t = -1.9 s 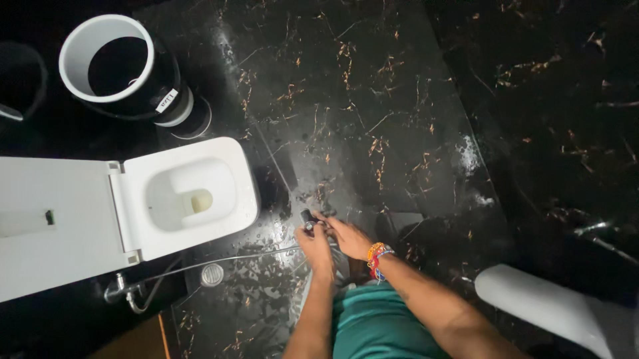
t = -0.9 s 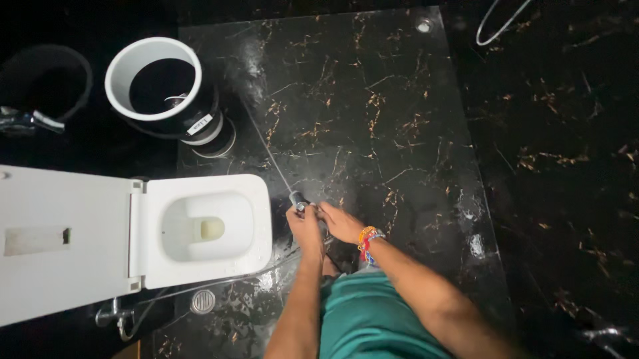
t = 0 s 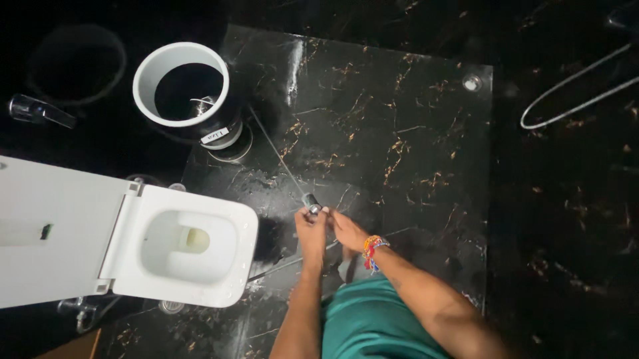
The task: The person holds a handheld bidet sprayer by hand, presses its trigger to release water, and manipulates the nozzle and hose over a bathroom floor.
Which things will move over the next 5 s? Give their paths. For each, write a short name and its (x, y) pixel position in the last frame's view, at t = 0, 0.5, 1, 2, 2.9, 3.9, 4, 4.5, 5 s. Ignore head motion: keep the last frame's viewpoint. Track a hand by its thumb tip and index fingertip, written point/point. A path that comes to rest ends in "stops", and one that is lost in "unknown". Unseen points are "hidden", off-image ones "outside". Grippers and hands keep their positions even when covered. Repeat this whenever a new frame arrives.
chrome handheld bidet sprayer with hose: (316, 207) (320, 184) (309, 179) (268, 187) (272, 188) (280, 190) (281, 189) (292, 191) (300, 192)
left hand: (324, 210)/(313, 209) (329, 185)/(316, 184) (316, 183)/(306, 180) (273, 189)/(268, 190) (276, 191)/(272, 190) (282, 192)/(281, 196) (283, 193)/(282, 195) (294, 195)/(294, 197) (300, 197)/(300, 199)
right hand: (334, 222)/(324, 213) (329, 195)/(322, 190) (320, 193)/(318, 183) (279, 197)/(279, 194) (284, 199)/(287, 196) (290, 201)/(295, 199) (292, 200)/(297, 198) (304, 204)/(306, 201) (308, 207)/(312, 204)

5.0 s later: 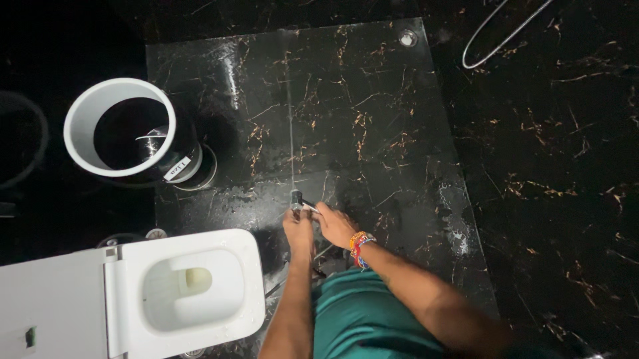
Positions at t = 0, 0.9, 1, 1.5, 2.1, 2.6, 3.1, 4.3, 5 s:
chrome handheld bidet sprayer with hose: (305, 203) (289, 213) (289, 212) (296, 210) (302, 208) (273, 208) (266, 218) (279, 247) (289, 265)
left hand: (306, 207)/(306, 210) (296, 215)/(288, 213) (298, 213)/(288, 213) (305, 211)/(297, 214) (307, 210)/(304, 211) (276, 209)/(277, 214) (268, 219)/(270, 222) (278, 247)/(280, 247) (287, 262)/(290, 262)
right hand: (318, 215)/(320, 211) (305, 220)/(301, 216) (306, 218)/(300, 211) (314, 214)/(310, 212) (319, 211)/(320, 209) (289, 210)/(292, 209) (281, 224)/(287, 220) (294, 256)/(300, 250) (303, 280)/(311, 273)

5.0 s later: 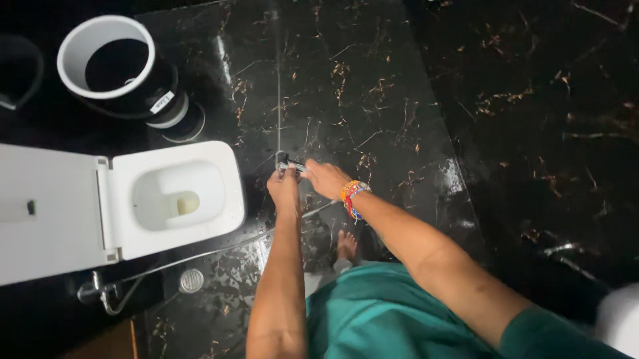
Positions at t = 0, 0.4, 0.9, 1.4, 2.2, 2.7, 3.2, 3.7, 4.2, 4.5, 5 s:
chrome handheld bidet sprayer with hose: (293, 165) (291, 181) (288, 203) (297, 255) (267, 353) outside outside outside outside outside outside
left hand: (290, 165)/(293, 166) (289, 181)/(291, 183) (286, 201)/(288, 205) (296, 253)/(297, 255) (266, 346)/(266, 345) outside outside outside outside outside outside
right hand: (305, 172)/(312, 170) (301, 191)/(309, 189) (299, 216)/(306, 212) (304, 273)/(314, 270) outside outside outside outside outside outside outside

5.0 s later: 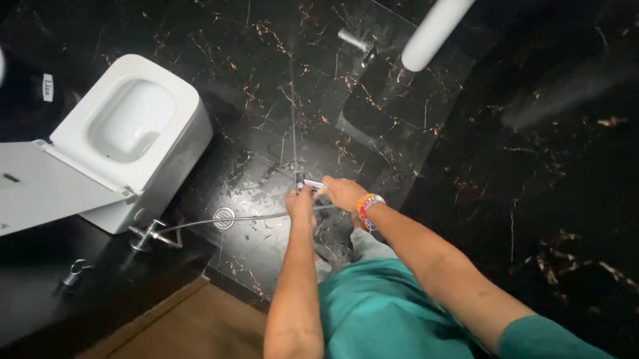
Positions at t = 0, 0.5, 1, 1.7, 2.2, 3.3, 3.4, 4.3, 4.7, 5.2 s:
chrome handheld bidet sprayer with hose: (310, 183) (309, 183) (319, 176) (399, 172) (412, 156) (434, 160) (434, 159) (412, 156) (403, 153) (395, 150)
left hand: (308, 184)/(309, 186) (308, 184)/(309, 184) (318, 178)/(316, 177) (362, 199)/(360, 183) (370, 183)/(374, 177) (387, 171)/(391, 167) (386, 171)/(390, 169) (371, 172)/(374, 169) (364, 171)/(366, 169) (355, 171)/(357, 166)
right hand: (324, 190)/(328, 186) (319, 192)/(325, 189) (327, 189)/(333, 189) (409, 173)/(390, 177) (420, 157)/(400, 156) (439, 161)/(435, 152) (437, 159)/(434, 151) (421, 154)/(413, 146) (410, 152)/(404, 145) (402, 147)/(395, 142)

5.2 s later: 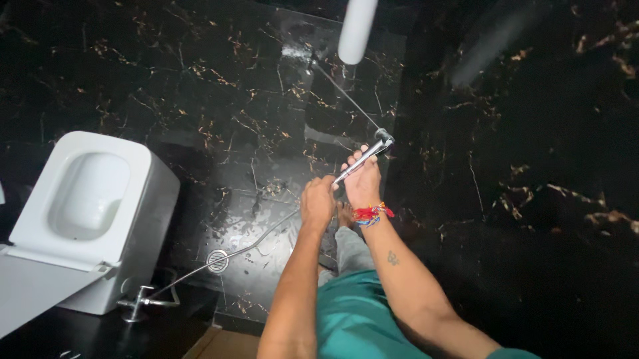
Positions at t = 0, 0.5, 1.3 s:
chrome handheld bidet sprayer with hose: (365, 157) (352, 141) (333, 114)
left hand: (333, 186)/(334, 181) (321, 176)/(322, 169) (299, 144)/(301, 138)
right hand: (372, 152)/(364, 149) (360, 138)/(349, 134) (335, 114)/(333, 111)

